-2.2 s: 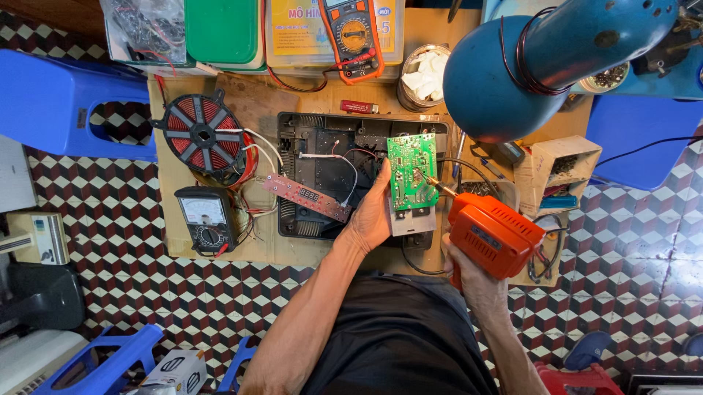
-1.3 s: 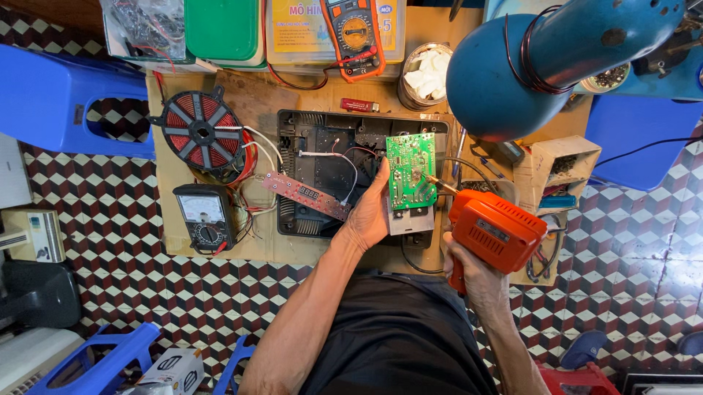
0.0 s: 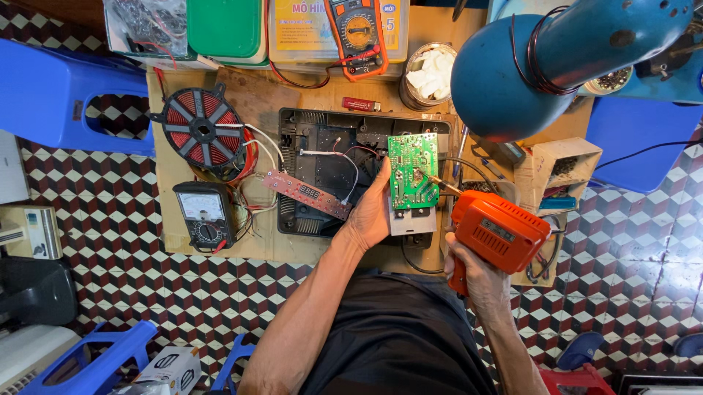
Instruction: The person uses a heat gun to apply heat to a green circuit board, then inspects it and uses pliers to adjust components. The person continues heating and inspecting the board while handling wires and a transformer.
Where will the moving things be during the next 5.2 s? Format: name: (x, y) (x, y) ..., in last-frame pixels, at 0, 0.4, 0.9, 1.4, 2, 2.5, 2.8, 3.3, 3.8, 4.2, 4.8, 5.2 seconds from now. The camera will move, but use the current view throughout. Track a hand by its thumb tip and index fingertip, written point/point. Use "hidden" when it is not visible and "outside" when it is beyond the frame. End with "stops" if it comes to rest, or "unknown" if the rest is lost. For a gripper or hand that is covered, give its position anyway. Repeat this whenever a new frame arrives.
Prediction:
orange soldering gun: (498, 233) (498, 232) (500, 232) (502, 231) (511, 237) (508, 242) stops

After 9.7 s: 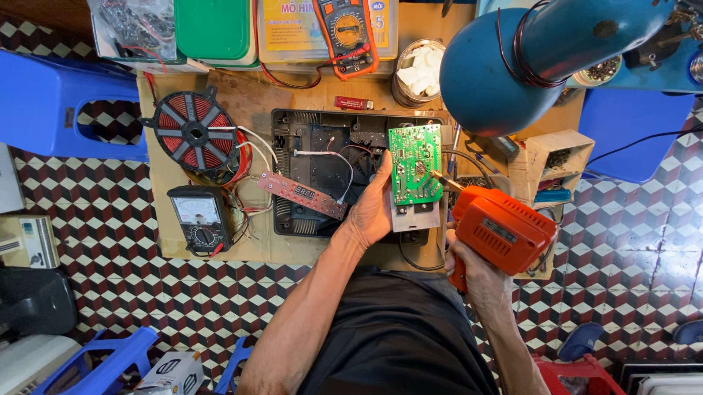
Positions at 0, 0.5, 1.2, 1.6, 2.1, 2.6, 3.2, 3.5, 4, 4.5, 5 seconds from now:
green circuit board with heatsink: (415, 174) (415, 175) (402, 170) (392, 165) (394, 171) (391, 172) (387, 176) (392, 182) (386, 193) (370, 196) (374, 199)
orange soldering gun: (501, 232) (498, 231) (555, 275) (559, 247) (612, 204) (606, 209) (624, 245) (561, 240) (497, 228) (500, 228) (515, 234)
left hand: (386, 153)/(423, 155) (385, 154)/(421, 154) (373, 151)/(410, 151) (366, 147)/(400, 151) (371, 148)/(403, 150) (369, 149)/(399, 149) (364, 155)/(397, 155) (368, 161)/(402, 161) (362, 173)/(400, 178) (352, 170)/(389, 184) (360, 178)/(391, 183)
right hand: (455, 242)/(455, 228) (455, 242)/(453, 229) (517, 269)/(537, 263) (547, 256)/(577, 250) (574, 198)/(568, 207) (564, 204)/(556, 215) (590, 249)/(632, 253) (547, 258)/(586, 257) (512, 251)/(531, 229) (502, 248)/(525, 231) (434, 191)/(451, 155)

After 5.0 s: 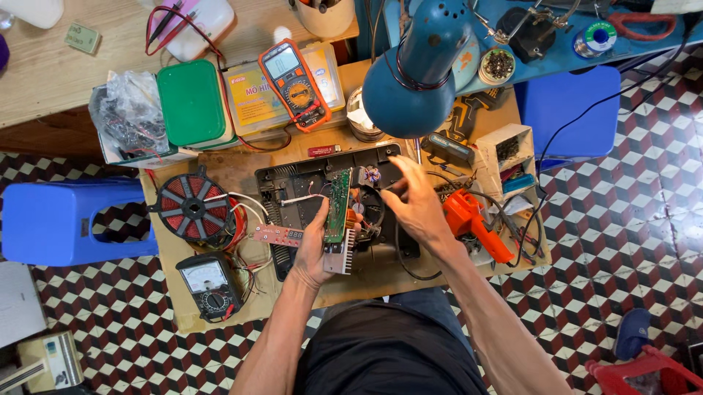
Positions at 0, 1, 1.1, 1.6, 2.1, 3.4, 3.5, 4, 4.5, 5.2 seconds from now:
green circuit board with heatsink: (341, 215) (371, 212) (387, 217) (386, 208) (387, 188) (381, 161) (381, 161) (382, 160) stops
left hand: (324, 200)/(351, 198) (353, 192)/(382, 204) (366, 195)/(396, 209) (357, 196)/(387, 204) (357, 177)/(378, 180) (357, 156)/(373, 153) (368, 159)/(372, 150) (382, 155)/(379, 152) stops
right hand: (387, 194)/(393, 162) (399, 179)/(390, 172) (405, 189)/(395, 182) (414, 199)/(400, 197) (407, 183)/(398, 174) (405, 159)/(395, 151) (405, 158)/(394, 151) (407, 157)/(397, 150) (409, 155)/(399, 150) (410, 152)/(400, 145)

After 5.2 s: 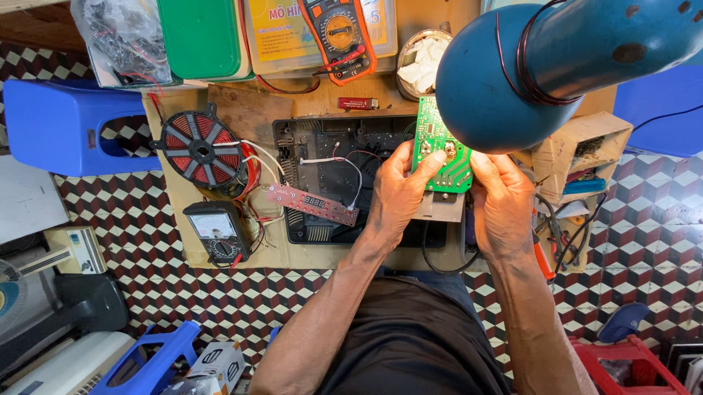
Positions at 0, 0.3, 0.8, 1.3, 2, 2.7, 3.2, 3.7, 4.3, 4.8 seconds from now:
left hand: (439, 156)/(439, 142) (439, 157)/(437, 143) (443, 165)/(440, 142) (439, 163)/(437, 142) (432, 154)/(443, 145) (433, 157)/(444, 145) (436, 159)/(443, 147) (440, 163)/(446, 142) (439, 166)/(440, 142) (441, 170)/(435, 142)
right hand: (479, 156)/(466, 142) (468, 155)/(461, 139) (458, 157)/(457, 140) (461, 157)/(458, 141) (455, 160)/(455, 144) (459, 159)/(455, 145) (458, 161)/(454, 147) (461, 160)/(461, 142) (459, 160)/(463, 139) (456, 162)/(462, 159)

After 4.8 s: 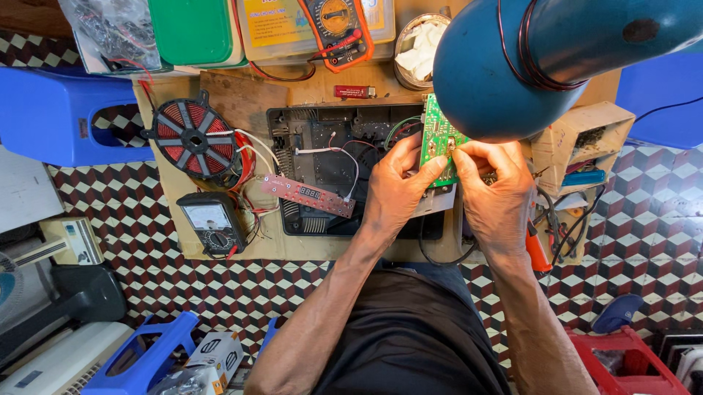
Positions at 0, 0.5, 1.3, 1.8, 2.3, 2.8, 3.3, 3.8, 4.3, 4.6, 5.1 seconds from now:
green circuit board with heatsink: (442, 150) (442, 152) (433, 149) (432, 149) (433, 150) (433, 151) (428, 152) (428, 153) (428, 154) (426, 156) (419, 157)
left hand: (440, 162)/(435, 133) (439, 163)/(435, 132) (423, 154)/(434, 137) (420, 155)/(431, 139) (424, 159)/(431, 137) (426, 161)/(432, 141) (424, 158)/(431, 143) (425, 160)/(432, 144) (426, 162)/(433, 147) (423, 160)/(432, 146) (416, 162)/(425, 151)
right hand: (455, 154)/(462, 150) (462, 154)/(464, 153) (458, 185)/(467, 156) (454, 187)/(465, 157) (456, 188)/(465, 158) (452, 188)/(462, 158) (449, 191)/(461, 159) (447, 191)/(461, 160) (445, 191)/(457, 161) (445, 192)/(456, 162) (437, 197)/(454, 165)

